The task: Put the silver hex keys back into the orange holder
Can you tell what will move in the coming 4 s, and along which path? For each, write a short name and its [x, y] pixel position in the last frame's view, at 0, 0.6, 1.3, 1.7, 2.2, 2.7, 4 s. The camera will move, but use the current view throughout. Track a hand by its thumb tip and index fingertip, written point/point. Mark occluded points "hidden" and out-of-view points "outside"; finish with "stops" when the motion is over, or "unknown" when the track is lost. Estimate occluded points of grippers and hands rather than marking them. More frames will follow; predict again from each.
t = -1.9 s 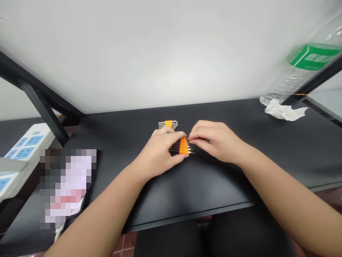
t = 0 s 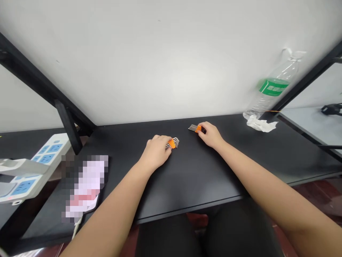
orange holder for short hex keys: [172, 143] [178, 147] [180, 150] stops
left hand: [170, 147]/[174, 142] [177, 151]/[181, 145] [179, 155]/[184, 147] [180, 155]/[184, 148] [180, 156]/[182, 151] [181, 157]/[181, 153] [180, 155]/[181, 148]
right hand: [199, 131]/[197, 129] [200, 132]/[198, 131] [187, 146]/[186, 147] [195, 144]/[193, 144] [188, 149]/[188, 149] [191, 148]/[189, 145] [187, 150]/[187, 150]

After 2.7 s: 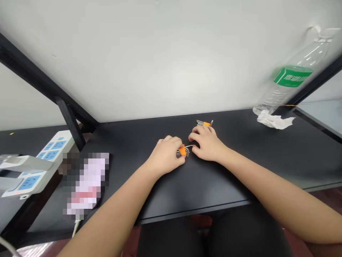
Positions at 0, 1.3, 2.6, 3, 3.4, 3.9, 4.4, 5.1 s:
left hand: [183, 155]/[182, 152] [182, 153]/[183, 146] [181, 153]/[183, 144] [181, 153]/[184, 146] [181, 154]/[183, 147] stops
right hand: [194, 146]/[191, 143] [189, 148]/[189, 148] [201, 140]/[196, 137] [189, 150]/[188, 151] [197, 147]/[193, 143] [203, 141]/[195, 136] [187, 150]/[188, 151] [195, 148]/[193, 144]

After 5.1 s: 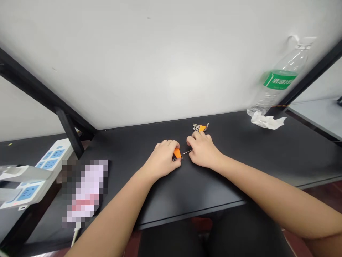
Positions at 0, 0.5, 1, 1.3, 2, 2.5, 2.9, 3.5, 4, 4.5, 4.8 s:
right hand: [192, 151]/[190, 147] [200, 143]/[194, 142] [185, 155]/[185, 157] [186, 155]/[185, 155] [199, 145]/[194, 140] [197, 145]/[193, 141] [198, 144]/[193, 140] [186, 155]/[186, 153] [199, 146]/[194, 141] [202, 140]/[196, 137] [205, 139]/[204, 140]

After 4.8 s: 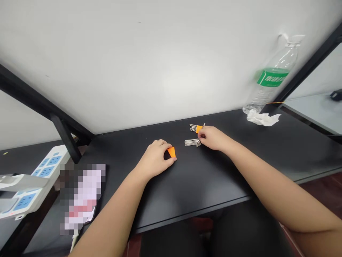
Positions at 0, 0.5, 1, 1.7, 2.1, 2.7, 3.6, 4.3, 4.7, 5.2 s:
orange holder for short hex keys: [172, 152] [170, 146] [171, 144] [177, 150] [177, 149] [173, 145] [173, 146] [178, 151] [177, 149] [174, 148]
largest silver hex key: hidden [186, 134] [180, 140] [180, 145] [179, 145] [176, 139] [175, 139] [181, 143] [179, 142] [176, 137]
large silver hex key: hidden hidden hidden hidden hidden [196, 140] [182, 142] [183, 146] [181, 145] [179, 143]
left hand: [176, 158]/[174, 149] [174, 151]/[173, 144] [172, 145]/[172, 143] [180, 157]/[180, 146] [178, 154]/[177, 144] [176, 152]/[172, 142] [176, 153]/[173, 142] [180, 158]/[178, 147] [179, 156]/[175, 146] [175, 151]/[183, 144]
right hand: [202, 139]/[201, 141] [198, 133]/[192, 135] [194, 137]/[187, 142] [187, 144]/[186, 144] [190, 142]/[186, 142] [206, 142]/[205, 142] [194, 139]/[187, 143] [192, 144]/[184, 148] [191, 143]/[190, 144] [206, 144]/[206, 144]

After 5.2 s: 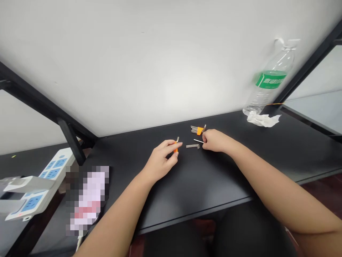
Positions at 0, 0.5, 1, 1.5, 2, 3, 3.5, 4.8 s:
medium silver hex key: [199, 141] [183, 145] [183, 147] [184, 150] hidden hidden hidden hidden
medium silver hex key: hidden hidden hidden hidden hidden [193, 144] [186, 144] [182, 150]
left hand: [176, 153]/[184, 145] [178, 155]/[178, 140] [179, 158]/[178, 143] [181, 156]/[179, 144] [187, 159]/[184, 148] [181, 154]/[176, 142] [179, 153]/[175, 144] [181, 158]/[180, 150]
right hand: [206, 145]/[207, 145] [193, 143]/[191, 147] [193, 145]/[187, 149] [186, 152]/[182, 149] [186, 150]/[183, 147] [203, 144]/[202, 145] [194, 143]/[192, 146] [191, 149]/[184, 152]

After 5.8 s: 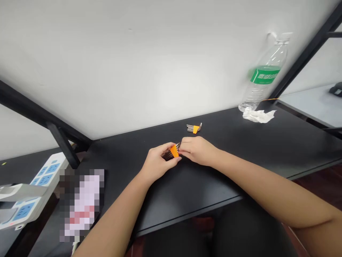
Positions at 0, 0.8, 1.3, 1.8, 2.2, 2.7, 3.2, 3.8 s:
small silver hex key: hidden [192, 143] [191, 146] [192, 149] [179, 149] [178, 151] [179, 152] [175, 150]
left hand: [180, 158]/[178, 148] [177, 156]/[173, 144] [177, 156]/[174, 144] [177, 156]/[173, 144] [177, 155]/[173, 144] [177, 157]/[175, 148] [178, 158]/[178, 148] [177, 155]/[173, 144]
right hand: [180, 152]/[183, 155] [200, 145]/[200, 146] [201, 146]/[199, 148] [201, 147]/[201, 147] [187, 148]/[187, 152] [188, 147]/[184, 152] [182, 152]/[182, 153] [199, 148]/[199, 150]

